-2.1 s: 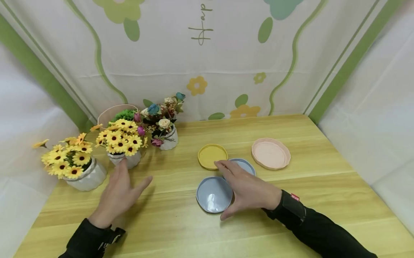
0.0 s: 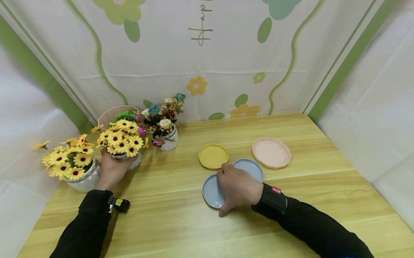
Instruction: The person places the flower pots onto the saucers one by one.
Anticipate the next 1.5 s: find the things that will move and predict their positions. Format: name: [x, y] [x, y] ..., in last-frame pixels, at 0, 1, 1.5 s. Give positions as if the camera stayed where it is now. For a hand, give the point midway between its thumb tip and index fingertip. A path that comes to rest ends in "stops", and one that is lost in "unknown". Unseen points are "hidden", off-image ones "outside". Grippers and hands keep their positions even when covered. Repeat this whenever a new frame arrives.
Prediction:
white pot of yellow daisies: [123, 143] [131, 148] [141, 153]
blue saucer: [217, 191] [212, 175] [205, 175]
left hand: [124, 147] [138, 151] [147, 154]
right hand: [219, 196] [213, 180] [205, 179]

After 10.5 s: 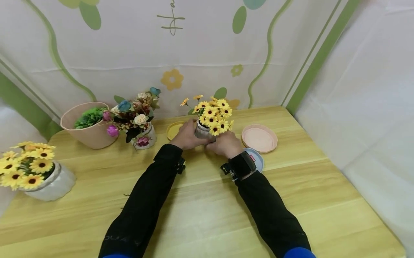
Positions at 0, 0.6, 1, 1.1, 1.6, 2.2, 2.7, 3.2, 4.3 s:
yellow saucer: [177, 131] [177, 131] [177, 131] [177, 131] [155, 138] [160, 133] [156, 132] [155, 136] [164, 171]
left hand: [202, 129] [151, 148] [112, 161] [107, 160] [117, 144] [132, 130] [141, 127] [141, 129] [143, 129]
right hand: [210, 145] [182, 142] [176, 140] [175, 139] [176, 142] [175, 135] [175, 140] [175, 143] [183, 171]

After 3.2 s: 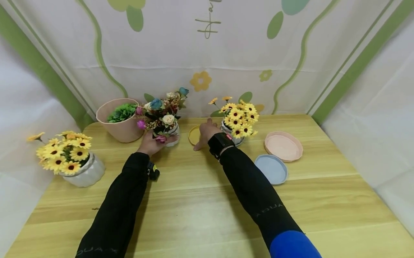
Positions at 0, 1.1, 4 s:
yellow saucer: [197, 135] [205, 167] [211, 176]
right hand: [197, 144] [205, 172] [210, 179]

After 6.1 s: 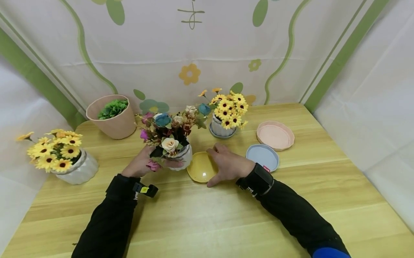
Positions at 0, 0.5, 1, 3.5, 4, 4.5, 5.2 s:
white pot of multicolored roses: hidden hidden [192, 149] [179, 132] [177, 125] [176, 119] [175, 113]
yellow saucer: [202, 167] [201, 177] [196, 178] hidden [178, 152] [179, 146] [179, 138]
right hand: [206, 169] [204, 169] [202, 166] [190, 162] [185, 146] [183, 139] [183, 132]

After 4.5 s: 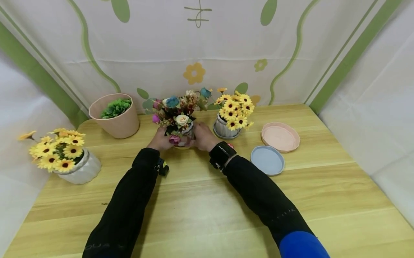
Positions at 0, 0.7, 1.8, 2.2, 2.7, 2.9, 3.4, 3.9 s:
yellow saucer: [183, 146] [183, 139] stops
left hand: [173, 130] [172, 123] [177, 123] [169, 136] [152, 157] [136, 163] [96, 174] [69, 180]
right hand: [187, 139] [187, 132] [195, 142] [203, 151] [213, 165] [225, 161] [259, 158] [262, 159]

